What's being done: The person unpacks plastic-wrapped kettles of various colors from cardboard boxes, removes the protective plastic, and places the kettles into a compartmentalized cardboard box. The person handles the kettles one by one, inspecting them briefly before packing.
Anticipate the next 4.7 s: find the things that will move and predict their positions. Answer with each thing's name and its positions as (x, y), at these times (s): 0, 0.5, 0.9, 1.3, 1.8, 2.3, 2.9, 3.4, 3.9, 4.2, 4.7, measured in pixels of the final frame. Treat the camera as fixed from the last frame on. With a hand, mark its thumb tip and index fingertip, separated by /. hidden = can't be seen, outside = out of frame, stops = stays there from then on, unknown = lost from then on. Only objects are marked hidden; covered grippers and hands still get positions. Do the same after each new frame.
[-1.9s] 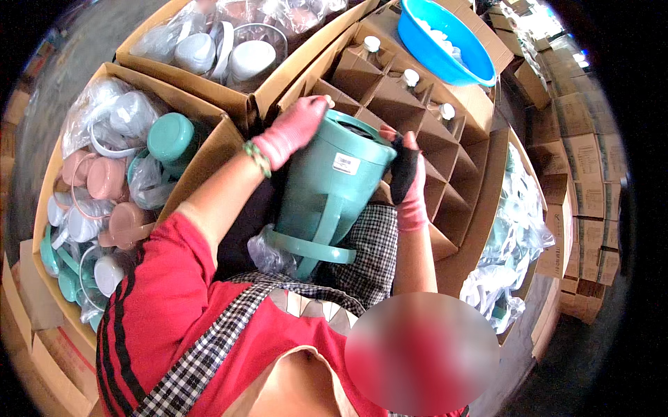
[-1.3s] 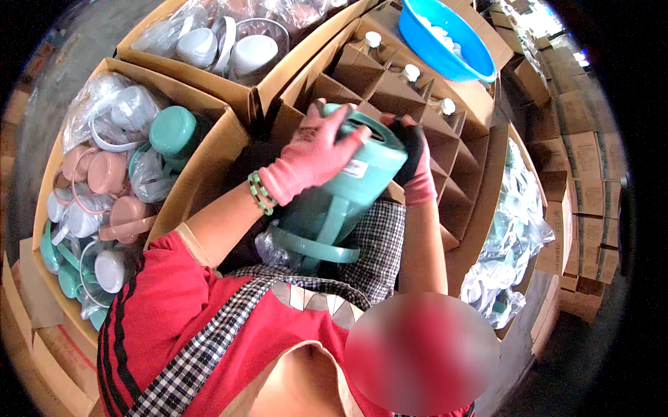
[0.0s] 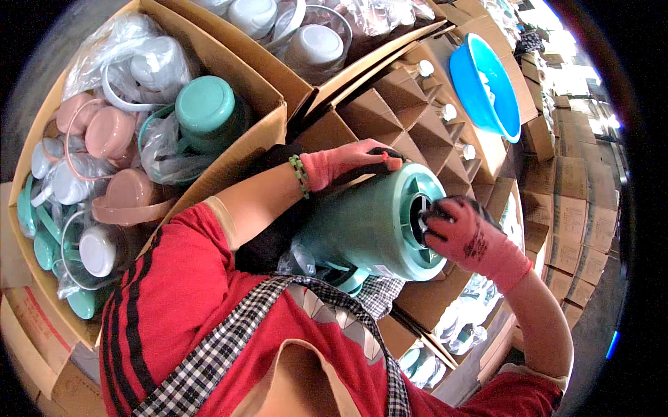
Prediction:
teal thermos kettle: (365, 227) (371, 223) (374, 230) (373, 226) (449, 282) (439, 262) (400, 273) (400, 273) (400, 273) (400, 273) (405, 264)
clear plastic bag: (296, 259) (296, 259) (296, 259) (296, 259) (323, 272) (326, 55) (399, 295) (450, 250) (438, 135) (401, 197) (430, 210)
black base screw plug: (422, 220) (415, 214) (409, 207) (410, 192) hidden hidden hidden hidden hidden hidden hidden
left hand: (398, 162)/(409, 168) (389, 154)/(395, 165) (389, 150)/(394, 164) (373, 132)/(384, 151) (331, 228)/(333, 221) outside (369, 290)/(387, 290) (369, 108)/(381, 59) (349, 120)/(370, 126) (277, 204)/(305, 190) (271, 235)/(280, 225)
right hand: (439, 240)/(433, 230) (428, 224)/(428, 213) (417, 228)/(425, 217) (346, 289)/(349, 270) (445, 326)/(438, 319) (407, 315)/(426, 304) (395, 296)/(424, 260) (421, 288)/(430, 269) (420, 249)/(424, 234) (405, 300)/(416, 277) (400, 266)/(405, 256)

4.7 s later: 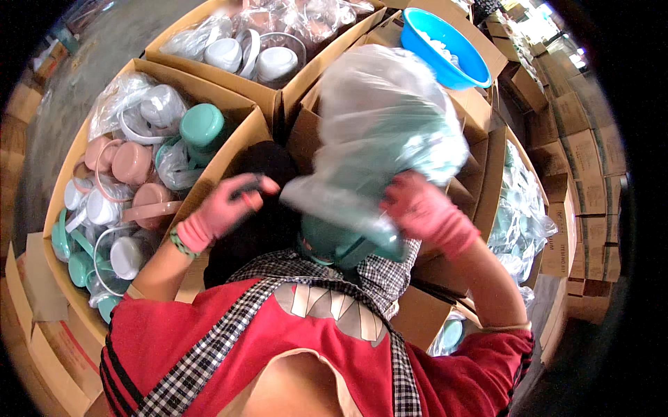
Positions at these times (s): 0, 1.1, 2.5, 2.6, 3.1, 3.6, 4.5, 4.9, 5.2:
teal thermos kettle: (371, 182) (483, 286) (499, 290) (496, 285) (488, 313) (477, 251) (339, 195) hidden hidden
teal cup lid: hidden hidden hidden hidden hidden (302, 51) (247, 80) (257, 232) (275, 232)
clear plastic bag: (381, 136) (407, 267) (402, 264) (400, 264) (385, 271) (379, 266) (397, 198) hidden hidden
left hand: (261, 201)/(270, 196) (327, 220)/(323, 215) (324, 226)/(320, 217) (323, 227)/(320, 217) (325, 245)/(323, 232) (249, 51)/(276, 30) (163, 60)/outside (223, 265)/(281, 188) (272, 234)/(310, 191)
right hand: (397, 218)/(398, 206) (491, 304)/(490, 284) (439, 284)/(444, 269) (440, 285)/(446, 269) (475, 342)/(489, 325) (469, 314)/(488, 296) (377, 234)/(397, 211) unknown

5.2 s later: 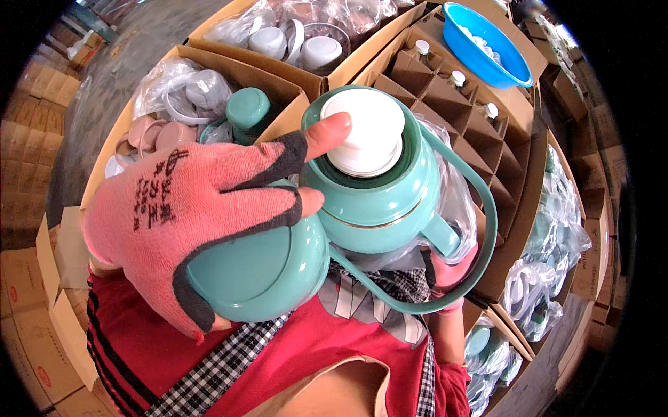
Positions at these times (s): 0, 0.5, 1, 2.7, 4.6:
teal thermos kettle: hidden hidden hidden (377, 208) (177, 55)
teal cup lid: (261, 261) (241, 287) (232, 284) (443, 179) outside
clear plastic bag: hidden hidden hidden (308, 221) (166, 98)
gray thermos kettle: (206, 92) (206, 92) (206, 92) (167, 109) hidden
clear plastic bag: (195, 96) (195, 96) (195, 96) (165, 113) hidden
left hand: (261, 259)/(316, 196) (259, 268)/(285, 238) (236, 290)/(257, 224) (160, 65)/(173, 68) unknown

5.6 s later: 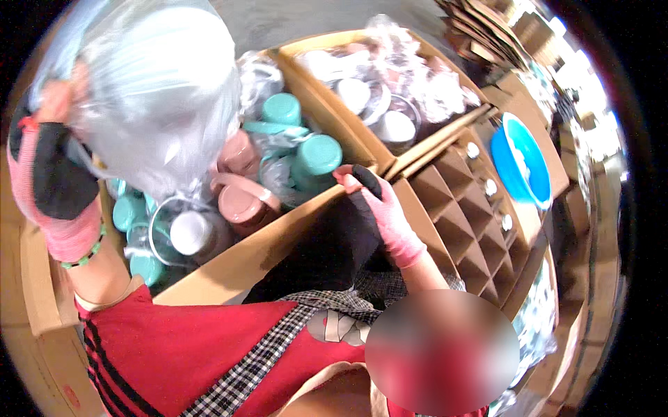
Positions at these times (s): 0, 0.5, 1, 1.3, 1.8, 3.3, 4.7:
gray thermos kettle: (162, 94) (465, 223) (410, 234) (408, 235) (413, 248) (432, 307) (391, 239)
clear plastic bag: (162, 125) (438, 242) (406, 242) (338, 220) (346, 221) (386, 246) (327, 270)
right hand: (346, 180)/(341, 174) (471, 264)/(469, 208) (417, 272)/(415, 254) (483, 285)/(483, 258) (471, 321)/(477, 301) (501, 358)/(526, 353) (343, 323)/(353, 308)

